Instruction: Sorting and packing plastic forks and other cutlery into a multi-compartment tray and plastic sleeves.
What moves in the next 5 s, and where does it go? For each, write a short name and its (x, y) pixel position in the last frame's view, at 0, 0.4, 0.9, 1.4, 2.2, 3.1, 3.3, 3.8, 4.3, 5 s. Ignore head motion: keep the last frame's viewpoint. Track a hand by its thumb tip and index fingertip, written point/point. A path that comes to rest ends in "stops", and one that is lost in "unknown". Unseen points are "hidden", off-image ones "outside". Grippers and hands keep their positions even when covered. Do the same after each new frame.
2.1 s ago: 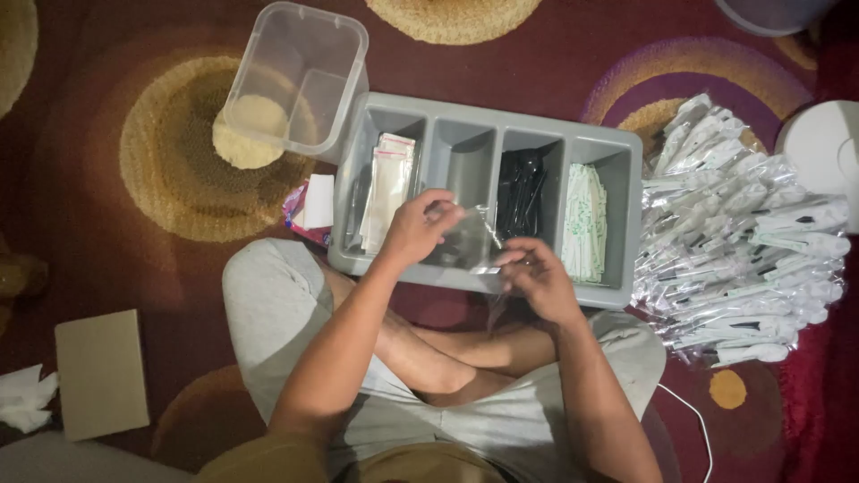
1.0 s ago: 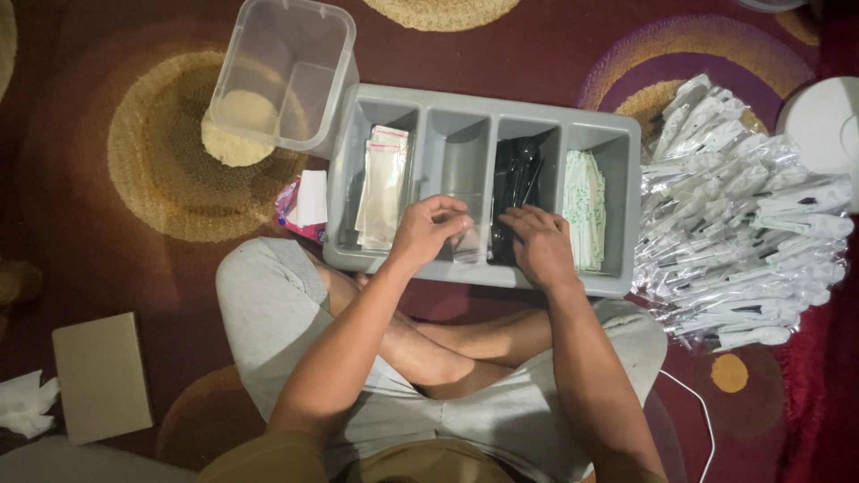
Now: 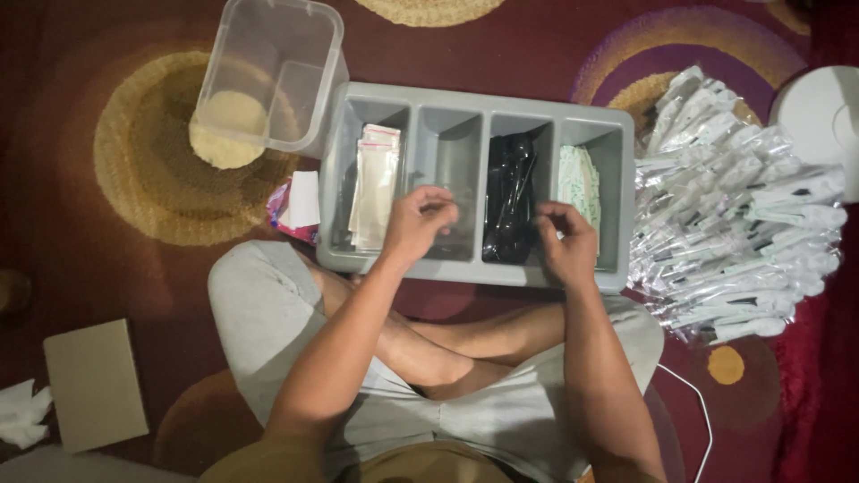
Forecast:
clear plastic sleeve: (454, 215) (477, 225) (467, 208) (474, 197) (362, 172) hidden hidden hidden hidden hidden
white paper napkin: (303, 199) (303, 199) (303, 199) (303, 199) (303, 199) (293, 171) (281, 167) (465, 271) (470, 281) (472, 262)
left hand: (456, 210)/(451, 198) (469, 227)/(470, 208) (465, 218)/(465, 189) (470, 224)/(473, 200) (359, 194)/(354, 195) (277, 176)/(281, 181) (255, 167)/(261, 173) (456, 255)/(465, 261) (480, 271)/(468, 222) (453, 216)/(450, 215)
right hand: (541, 220)/(542, 212) (504, 247)/(510, 231) (569, 220)/(574, 215) (509, 238)/(518, 215) (483, 249)/(484, 218) (483, 252)/(479, 232) (483, 255)/(482, 236) (475, 294)/(488, 219) (471, 256)/(471, 249) (482, 277)/(482, 218)

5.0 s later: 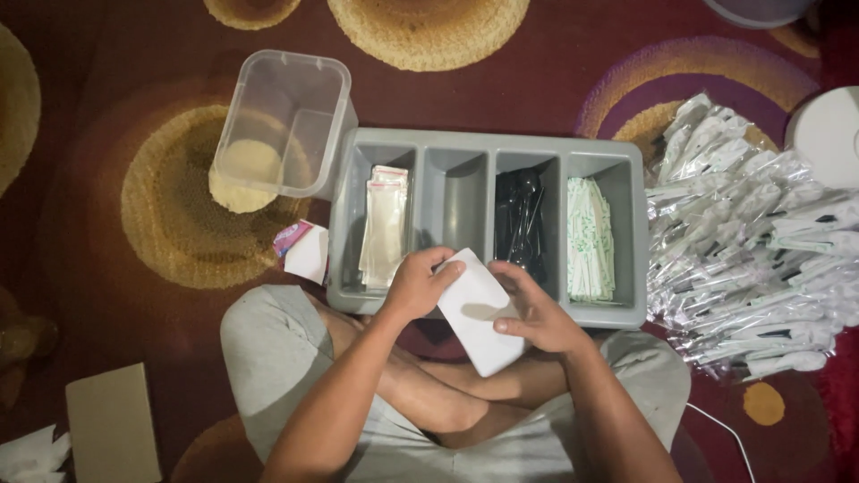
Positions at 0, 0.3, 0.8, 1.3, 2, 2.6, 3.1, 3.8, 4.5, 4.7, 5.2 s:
white paper napkin: (481, 313) (478, 314) (616, 275) (643, 271) (639, 268) (556, 254) (530, 274) (534, 279) (517, 277) (510, 271) (510, 270)
black plastic fork: hidden hidden hidden hidden hidden (529, 285) (526, 303) (523, 295) (508, 292) (498, 290) (500, 287)
left hand: (460, 267)/(458, 263) (467, 271)/(464, 271) (484, 272)/(486, 266) (535, 242)/(525, 249) (550, 239)/(540, 234) (512, 300)/(515, 291) (526, 308)/(508, 293) (524, 317)/(504, 314) (514, 303)/(499, 297) (510, 294)/(492, 292) (508, 297)/(490, 293)
right hand: (491, 328)/(490, 267) (485, 331)/(467, 299) (648, 282)/(660, 238) (666, 282)/(674, 239) (659, 278)/(669, 236) (545, 284)/(571, 245) (534, 281)/(558, 245) (557, 278)/(566, 250) (529, 296)/(524, 283) (542, 297)/(538, 288) (521, 297)/(518, 267)

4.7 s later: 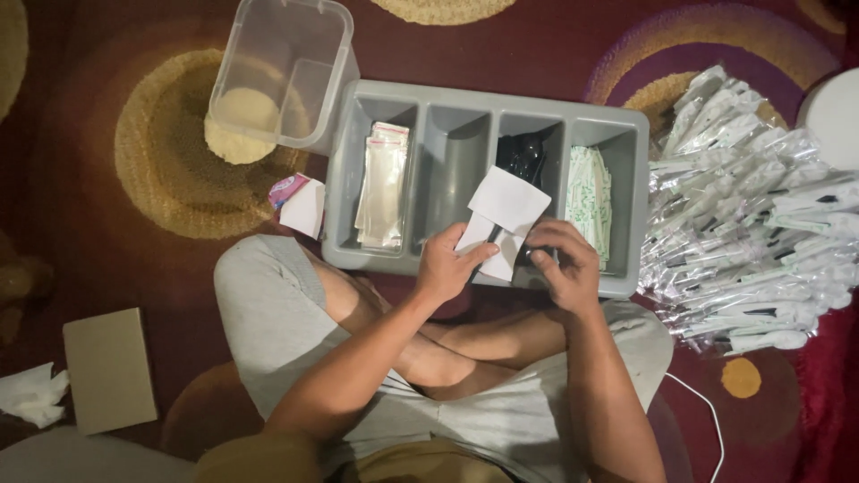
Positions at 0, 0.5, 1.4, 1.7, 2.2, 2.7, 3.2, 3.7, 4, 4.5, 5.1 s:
white paper napkin: (501, 221) (501, 220) (502, 224) (499, 222) (491, 232) (489, 235) (485, 238) (482, 239) (477, 240) (475, 239) (499, 225)
black plastic fork: (489, 243) (490, 240) (493, 241) (490, 239) (486, 264) (481, 272) (480, 272) (480, 270) (479, 267) (478, 260) (488, 257)
left hand: (500, 247)/(482, 245) (498, 250)/(480, 246) (499, 253)/(485, 245) (494, 250)/(485, 243) (474, 212)/(465, 200) (477, 227)/(483, 225) (475, 231)/(475, 214) (470, 230)/(467, 207) (478, 225)/(471, 211) (464, 216)/(463, 209) (488, 235)/(480, 221)
right hand: (532, 250)/(529, 241) (511, 250)/(509, 220) (516, 249)/(505, 222) (502, 253)/(498, 222) (486, 262)/(488, 240) (478, 268)/(476, 250) (479, 272)/(478, 249) (476, 269)/(496, 213) (481, 271)/(500, 211) (479, 265)/(505, 214) (491, 257)/(501, 216)

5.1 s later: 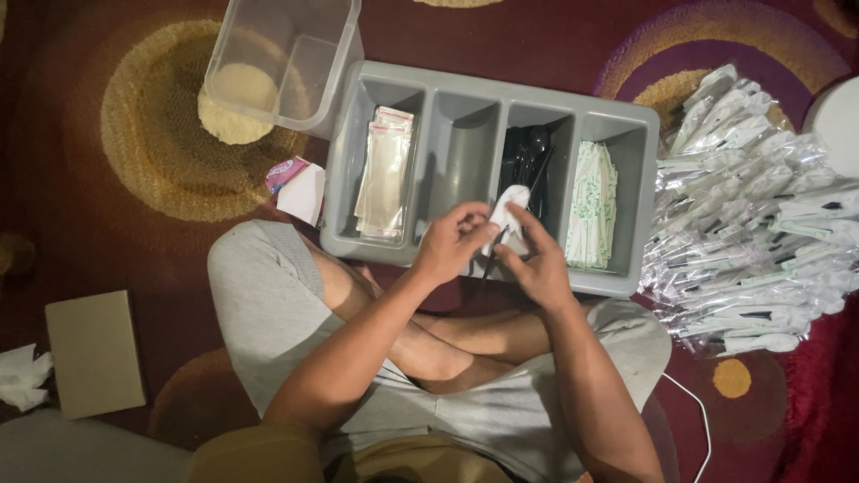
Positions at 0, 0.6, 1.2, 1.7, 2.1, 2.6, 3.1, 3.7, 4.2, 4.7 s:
white paper napkin: (507, 219) (533, 212) (529, 214) (541, 209) (529, 208) (533, 211) (528, 210) (534, 208) (698, 208) (726, 224)
black plastic fork: (494, 251) (515, 234) hidden hidden hidden hidden hidden hidden (630, 224) hidden
left hand: (496, 229)/(488, 213) (492, 244)/(496, 235) (500, 252)/(492, 247) (522, 263)/(521, 250) (514, 250)/(519, 244) (510, 242)/(506, 248) (492, 237)/(488, 239) (490, 246)/(498, 247) (553, 240)/(550, 245) (588, 217)/(576, 208)
right hand: (497, 251)/(510, 210) (521, 235)/(552, 190) (510, 239)/(543, 194) (517, 223)/(559, 190) (507, 223)/(537, 198) (512, 225)/(541, 201) (513, 226)/(540, 200) (508, 239)/(551, 189) (661, 214)/(735, 202) (688, 233)/(756, 217)

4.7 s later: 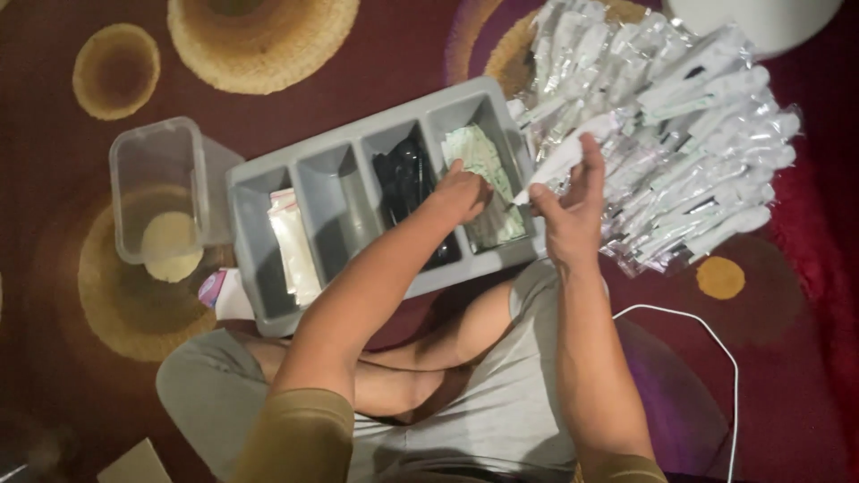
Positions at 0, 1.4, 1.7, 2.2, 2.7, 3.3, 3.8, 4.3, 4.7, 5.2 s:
clear plastic sleeve: hidden hidden hidden hidden hidden (281, 238) (309, 245) (325, 249) (333, 254) (339, 238)
white paper napkin: (564, 160) (494, 168) (465, 185) (454, 190) (441, 205) (416, 205) (391, 236) (379, 239) (399, 222) (388, 236)
green and white wrapped toothpick: hidden (453, 211) (445, 225) (443, 229) (437, 232) (416, 233) (391, 270) (379, 274) (394, 253) (384, 269)
left hand: (490, 200)/(481, 195) (452, 184)/(456, 170) (453, 206)/(453, 194) (450, 210)/(440, 192) (283, 256)/(284, 247) (280, 246)/(285, 247) (330, 255)/(290, 225) (349, 265)/(310, 218) (331, 257)/(364, 276) (355, 263)/(366, 258)
right hand: (532, 184)/(590, 139) (475, 213)/(509, 149) (456, 231)/(474, 159) (450, 228)/(461, 166) (441, 236)/(448, 177) (423, 238)/(424, 183) (396, 274)/(393, 210) (382, 276)/(379, 214) (395, 250)/(412, 190) (388, 271)/(391, 210)

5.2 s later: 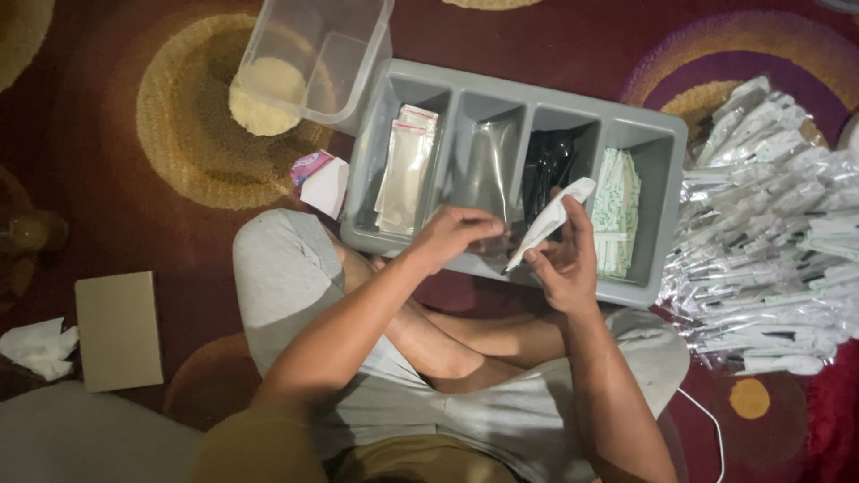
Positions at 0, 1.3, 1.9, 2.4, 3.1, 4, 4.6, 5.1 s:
clear plastic sleeve: (489, 195) (453, 186) (459, 191) (460, 193) (484, 202) (483, 197) (488, 196) (492, 194)
white paper napkin: (550, 219) (492, 255) (494, 257) (493, 256) (498, 250) (499, 249) (500, 239) (507, 232)
green and white wrapped toothpick: (528, 247) (495, 279) (497, 281) (496, 281) (503, 276) (506, 273) (506, 268) (510, 261)
left hand: (500, 227)/(499, 225) (474, 201)/(472, 201) (477, 205)/(472, 203) (485, 207)/(475, 208) (492, 231)/(483, 219) (494, 218)/(488, 229) (497, 231)/(485, 219) (494, 240)/(502, 214)
right hand: (528, 250)/(571, 197) (503, 293)/(494, 241) (504, 296)/(495, 244) (504, 294)/(495, 243) (510, 289)/(522, 226) (509, 288)/(519, 228) (509, 280)/(513, 239) (511, 274)/(516, 238)

